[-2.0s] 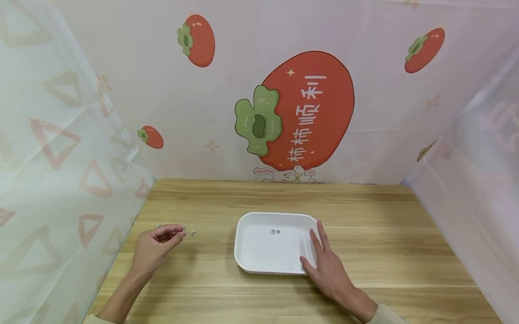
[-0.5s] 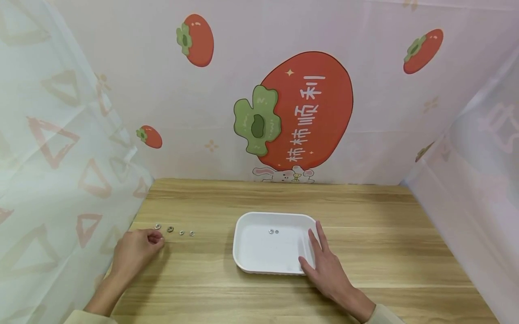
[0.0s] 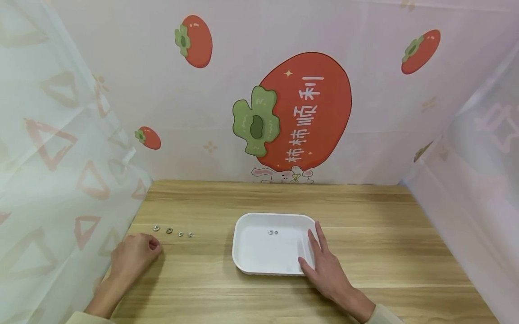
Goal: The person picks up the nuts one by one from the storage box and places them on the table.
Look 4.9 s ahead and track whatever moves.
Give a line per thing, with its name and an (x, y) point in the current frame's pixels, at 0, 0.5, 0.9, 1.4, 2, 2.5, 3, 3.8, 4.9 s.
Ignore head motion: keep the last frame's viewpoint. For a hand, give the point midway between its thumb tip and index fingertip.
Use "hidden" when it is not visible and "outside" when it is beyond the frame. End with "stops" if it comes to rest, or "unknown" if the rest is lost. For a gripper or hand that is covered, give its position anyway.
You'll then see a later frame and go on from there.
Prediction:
left hand: (152, 249) (152, 252) (151, 251) (150, 250) (161, 237) (202, 225) (231, 225) (257, 228) (263, 235)

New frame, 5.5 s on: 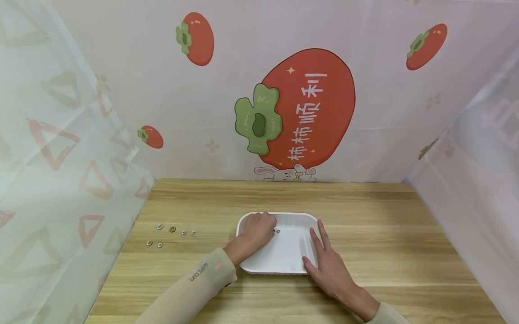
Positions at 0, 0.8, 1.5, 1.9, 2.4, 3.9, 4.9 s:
larger silver nut: (274, 231) (274, 232) (274, 232) (274, 231) (273, 231) (245, 231) (225, 231)
left hand: (266, 232) (267, 230) (266, 234) (268, 233) (268, 232) (241, 234) (222, 233)

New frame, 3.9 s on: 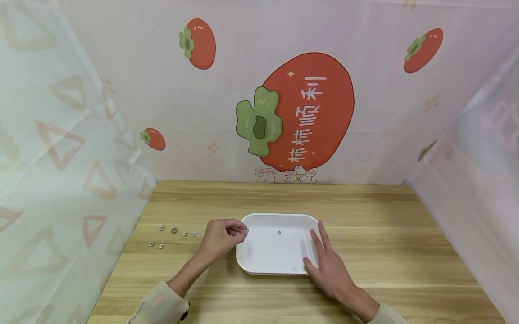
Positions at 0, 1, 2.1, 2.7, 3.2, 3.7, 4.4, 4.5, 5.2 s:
larger silver nut: (246, 231) (226, 231) (200, 230) (181, 231) (173, 233) (173, 243) stops
left hand: (242, 235) (223, 233) (196, 231) (177, 233) (167, 237) (167, 247) stops

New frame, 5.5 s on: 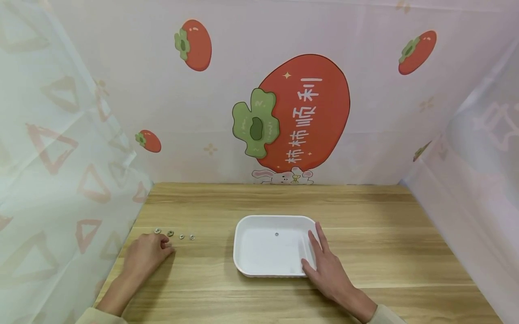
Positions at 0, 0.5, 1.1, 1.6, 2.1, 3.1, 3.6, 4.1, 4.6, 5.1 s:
left hand: (166, 249) (173, 238) (201, 227) (224, 221) (244, 223) (269, 231) (271, 237) stops

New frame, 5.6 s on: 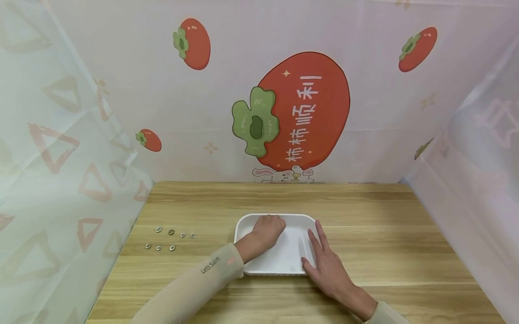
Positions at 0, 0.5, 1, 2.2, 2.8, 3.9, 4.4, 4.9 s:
tiny silver nut: hidden hidden (274, 227) (249, 216) (238, 217) (206, 223) (194, 227) (188, 235)
left hand: (272, 233) (273, 234) (273, 228) (247, 217) (233, 219) (201, 227) (189, 230) (182, 236)

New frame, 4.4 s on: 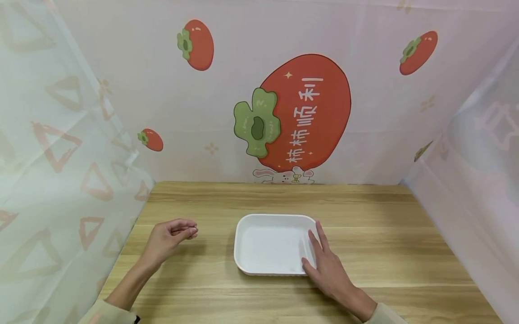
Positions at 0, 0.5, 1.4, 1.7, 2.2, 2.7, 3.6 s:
tiny silver nut: (195, 227) (189, 234) (186, 243) (186, 245) (185, 246) (186, 246) hidden
left hand: (190, 229) (183, 236) (180, 245) (180, 248) (178, 250) (179, 250) (185, 240)

